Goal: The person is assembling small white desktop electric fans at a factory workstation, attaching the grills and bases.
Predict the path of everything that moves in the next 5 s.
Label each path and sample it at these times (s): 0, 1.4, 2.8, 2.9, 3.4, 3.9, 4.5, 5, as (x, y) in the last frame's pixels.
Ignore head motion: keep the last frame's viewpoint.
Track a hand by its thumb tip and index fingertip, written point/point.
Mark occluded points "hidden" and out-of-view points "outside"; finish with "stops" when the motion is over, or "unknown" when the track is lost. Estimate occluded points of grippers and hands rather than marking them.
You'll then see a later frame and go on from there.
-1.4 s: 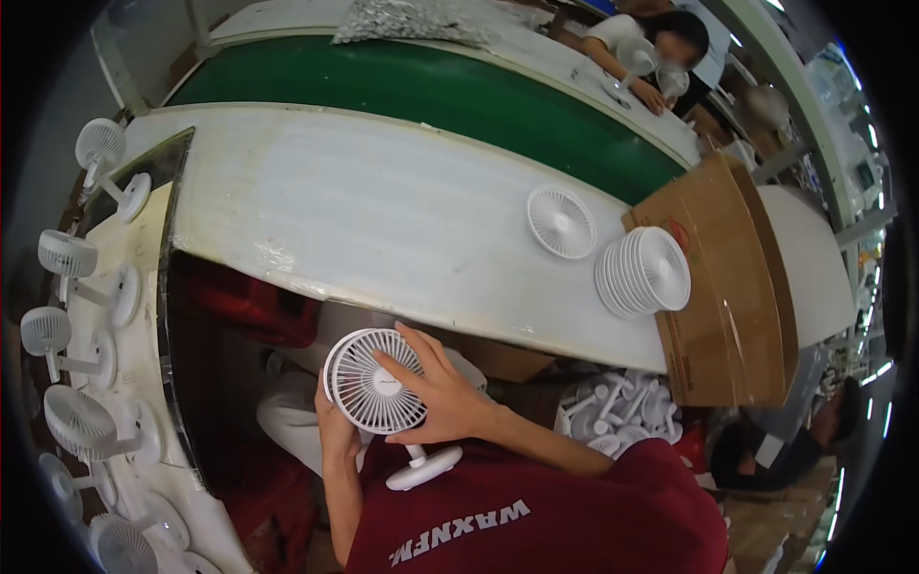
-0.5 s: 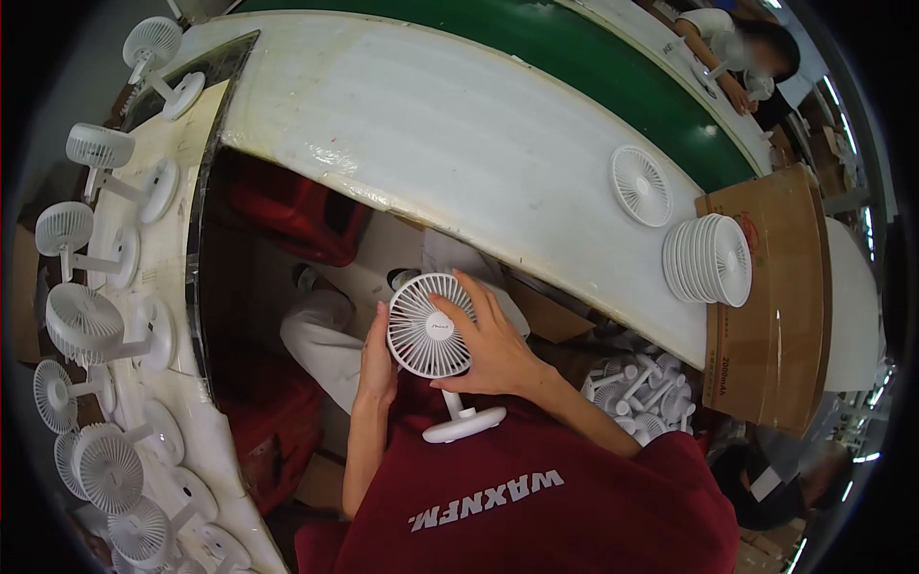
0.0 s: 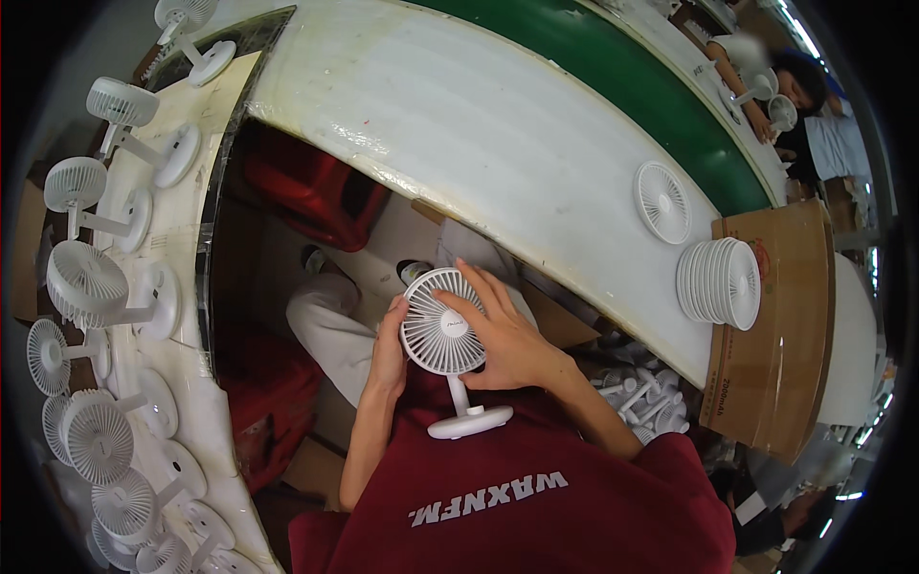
white desktop fan: (449, 340) (551, 314) (513, 340) (484, 341) (459, 364) (459, 390) (420, 357) (390, 347)
left hand: (399, 302)/(423, 295) (586, 349)/(499, 204) (526, 381)/(495, 234) (494, 374)/(484, 246) (464, 397)/(486, 349) (470, 420)/(496, 349) (421, 380)/(447, 321) (370, 342)/(370, 285)
right hand: (466, 372)/(439, 297) (571, 391)/(523, 203) (529, 406)/(520, 239) (487, 395)/(484, 266) (499, 305)/(462, 313) (500, 326)/(472, 357) (453, 288)/(428, 311) (381, 380)/(362, 309)

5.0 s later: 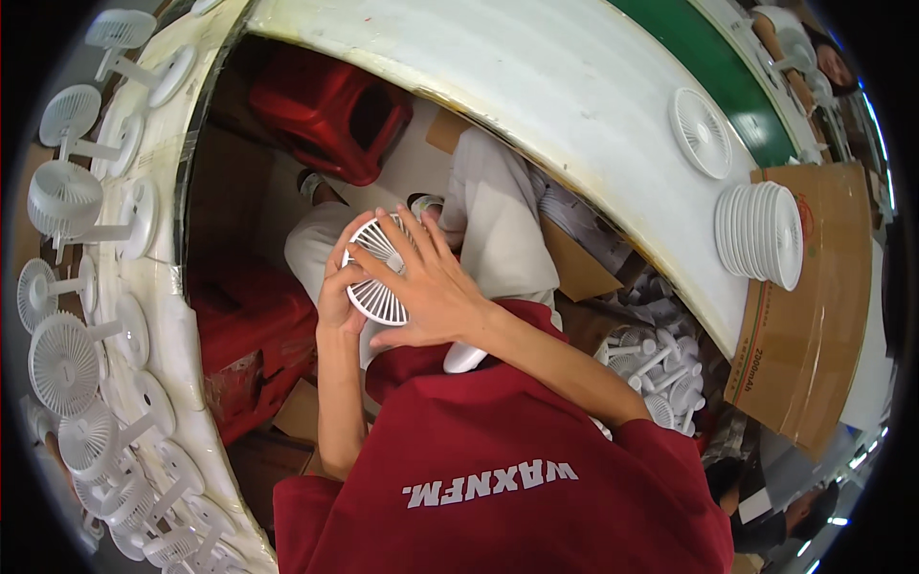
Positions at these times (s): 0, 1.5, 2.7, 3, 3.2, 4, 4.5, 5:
white desktop fan: (391, 284) (370, 290) (355, 292) (358, 299) (361, 293) (340, 262) (390, 154) (212, 420)
left hand: (369, 278)/(374, 220) (318, 260)/(352, 235) (322, 266)/(342, 245) (319, 277)/(341, 255) (327, 280)/(341, 250) (342, 275)/(294, 232) (345, 270)/(287, 241) (264, 399)/(230, 407)
right hand: (378, 320)/(362, 241) (356, 332)/(343, 259) (339, 324)/(329, 262) (341, 333)/(336, 270) (342, 326)/(338, 263) (379, 291)/(366, 222) (388, 195)/(367, 193) (288, 443)/(210, 421)

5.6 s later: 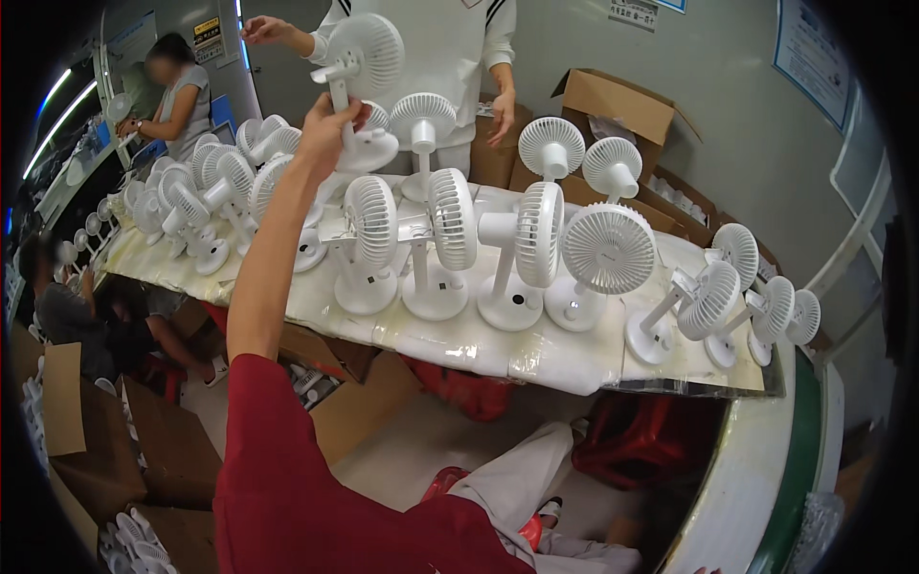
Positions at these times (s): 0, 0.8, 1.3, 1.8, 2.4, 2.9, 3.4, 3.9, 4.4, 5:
white desktop fan: (359, 79) (404, 155) (411, 169) (403, 185) hidden hidden hidden hidden hidden hidden
white desktop fan: hidden hidden hidden hidden hidden hidden hidden hidden (793, 532) (765, 523)
left hand: (351, 101)/(351, 96) (395, 194)/(398, 183) (377, 215)/(382, 209) (332, 307)/(334, 304) (603, 500)/(606, 500) (676, 539)/(680, 540) (748, 560)/(751, 560) unknown
right hand: (703, 566)/(714, 566) outside outside outside outside outside outside (657, 567)/outside outside outside

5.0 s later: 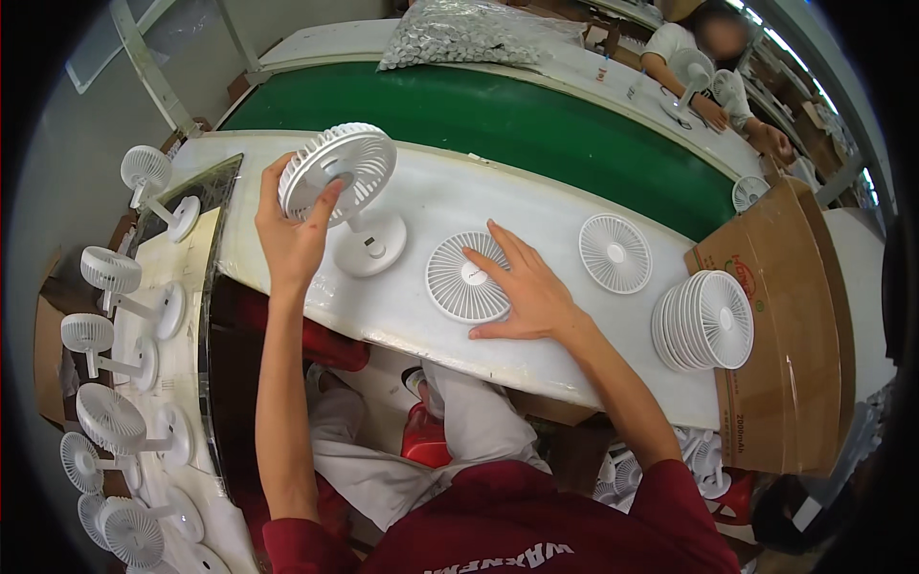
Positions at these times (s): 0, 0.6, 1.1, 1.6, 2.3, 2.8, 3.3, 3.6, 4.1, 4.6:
white desktop fan: (346, 191) (380, 326) (488, 384) (529, 404) (507, 407) (504, 410) (513, 428) (539, 399) (556, 384) (562, 384)
round white fan grill: (471, 276) (517, 257) (545, 367) (519, 388) (492, 391) (487, 394) (509, 388) (539, 342) (561, 315) (566, 311)
left hand: (338, 188)/(309, 158) (354, 315)/(321, 307) (483, 379)/(456, 374) (455, 386)/(481, 369) (436, 389)/(460, 370) (437, 396)/(451, 374) (556, 459)/(449, 338) (576, 414)/(452, 318) (608, 391)/(469, 308) (610, 393)/(472, 306)
right hand: (473, 325)/(470, 255) (539, 296)/(505, 220) (537, 435)/(550, 323) (526, 433)/(506, 358) unknown

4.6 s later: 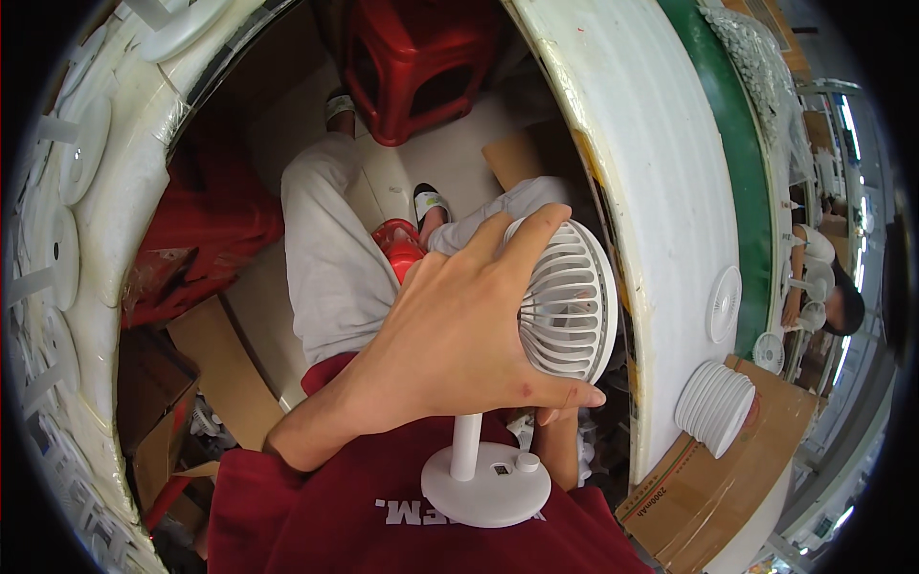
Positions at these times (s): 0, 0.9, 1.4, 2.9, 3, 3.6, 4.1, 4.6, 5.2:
white desktop fan: (543, 342) (459, 333) (388, 293) (367, 266) (379, 265) (448, 241) (106, 352) (71, 333) (68, 379)
round white fan grill: (605, 301) (486, 307) (396, 283) (355, 254) (366, 253) (445, 227) (98, 357) (57, 323) (55, 372)
left hand: (568, 384)/(551, 221) (469, 367)/(493, 241) (383, 302)/(387, 228) (332, 222)/(356, 209) (341, 223)/(364, 209) (432, 232)/(417, 178) (102, 363)/(60, 396) unknown

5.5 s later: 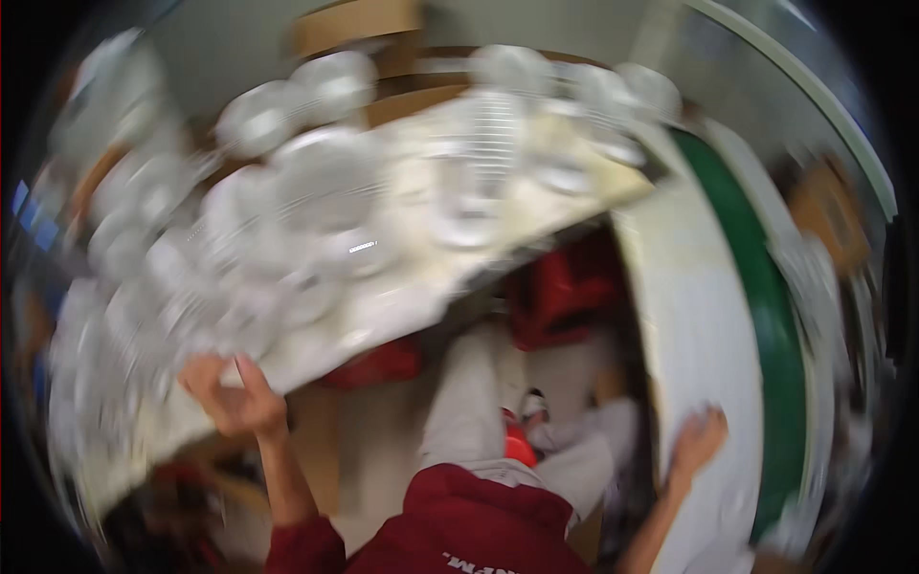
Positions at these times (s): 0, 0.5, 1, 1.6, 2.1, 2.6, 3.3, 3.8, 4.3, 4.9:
round white fan grill: (735, 519) (735, 519) (751, 472) (728, 465) (725, 466) (721, 457) (726, 439) (729, 424) (713, 426) (736, 426)
white desktop fan: hidden hidden (798, 556) (798, 556) (798, 556) (790, 560) (840, 390) (715, 293) (722, 306) (642, 373)
left hand: (237, 359)/(231, 361) (679, 394)/(690, 390) (666, 361)/(664, 360) (700, 540)/(709, 542) (705, 523)/(710, 528) unknown
right hand: (693, 420)/(710, 408) (697, 486)/(712, 480) (698, 440)/(703, 434) (673, 425)/(685, 418) (672, 423)/(685, 414) (675, 418)/(683, 411) (728, 442)/(742, 426) (711, 419)/(731, 410) (664, 453)/(714, 420) (677, 457)/(706, 393)

